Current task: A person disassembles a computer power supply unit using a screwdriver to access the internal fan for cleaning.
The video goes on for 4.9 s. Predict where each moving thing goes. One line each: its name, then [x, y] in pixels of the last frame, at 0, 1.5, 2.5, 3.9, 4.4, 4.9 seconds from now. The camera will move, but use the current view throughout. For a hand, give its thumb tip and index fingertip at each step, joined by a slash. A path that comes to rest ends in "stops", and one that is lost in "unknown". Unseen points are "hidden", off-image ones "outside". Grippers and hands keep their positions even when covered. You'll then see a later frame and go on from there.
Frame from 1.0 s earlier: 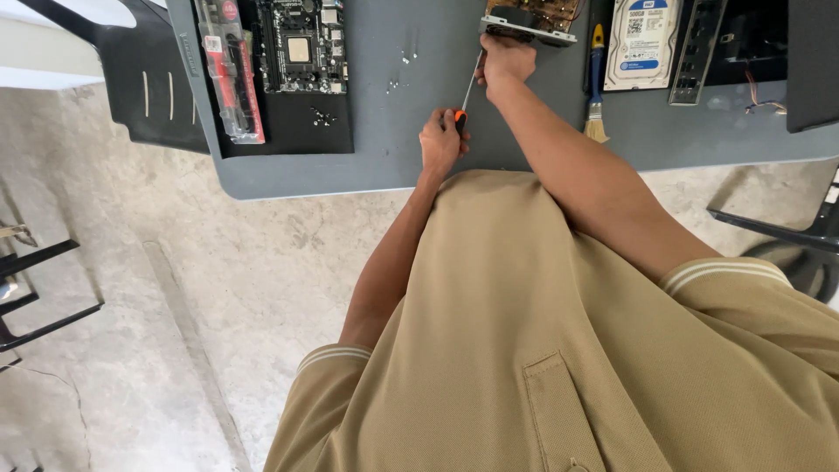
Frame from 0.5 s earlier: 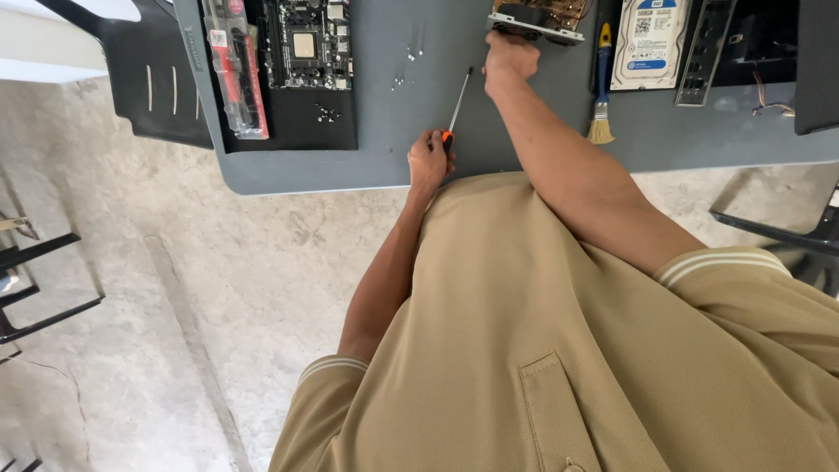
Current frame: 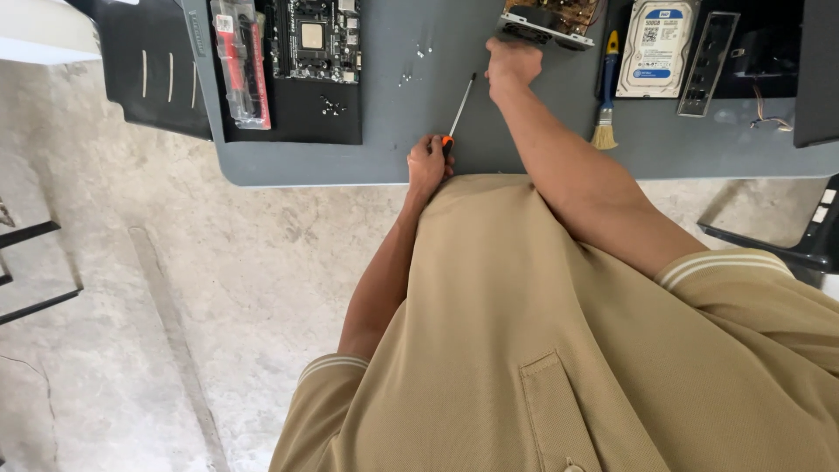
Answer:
orange and black screwdriver: [451, 132] [504, 141] stops
left hand: [436, 137]/[451, 144] [471, 113]/[472, 113] [423, 62]/[428, 58] [424, 58]/[425, 53] [421, 38]/[428, 39] [446, 25]/[447, 30]
right hand: [491, 41]/[496, 52] [538, 107]/[548, 94] [538, 111]/[550, 104] stops

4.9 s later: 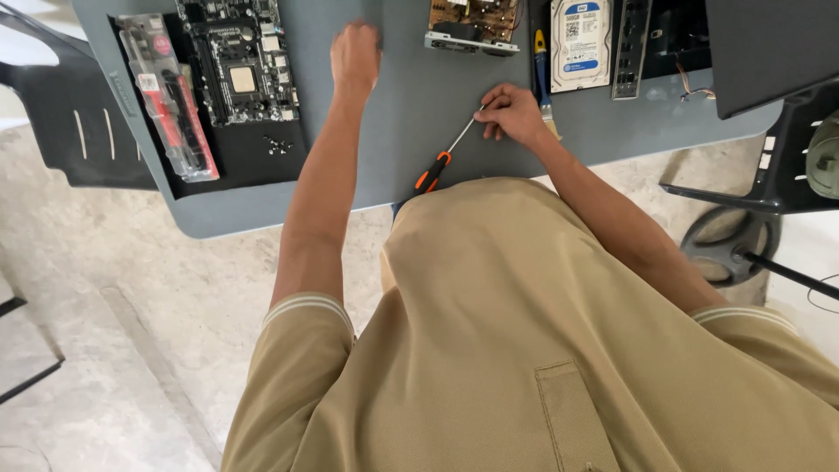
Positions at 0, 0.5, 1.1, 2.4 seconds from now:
orange and black screwdriver: [448, 152] [446, 152] [441, 153] [443, 136]
opened power supply unit with fan: [473, 22] [473, 22] [473, 22] [462, 2]
left hand: [368, 48]/[370, 53] [332, 28]/[341, 23] [333, 64]/[346, 66] [422, 23]/[423, 41]
right hand: [471, 117]/[482, 109] [469, 116]/[481, 110] [464, 116]/[476, 108] [431, 28]/[434, 27]

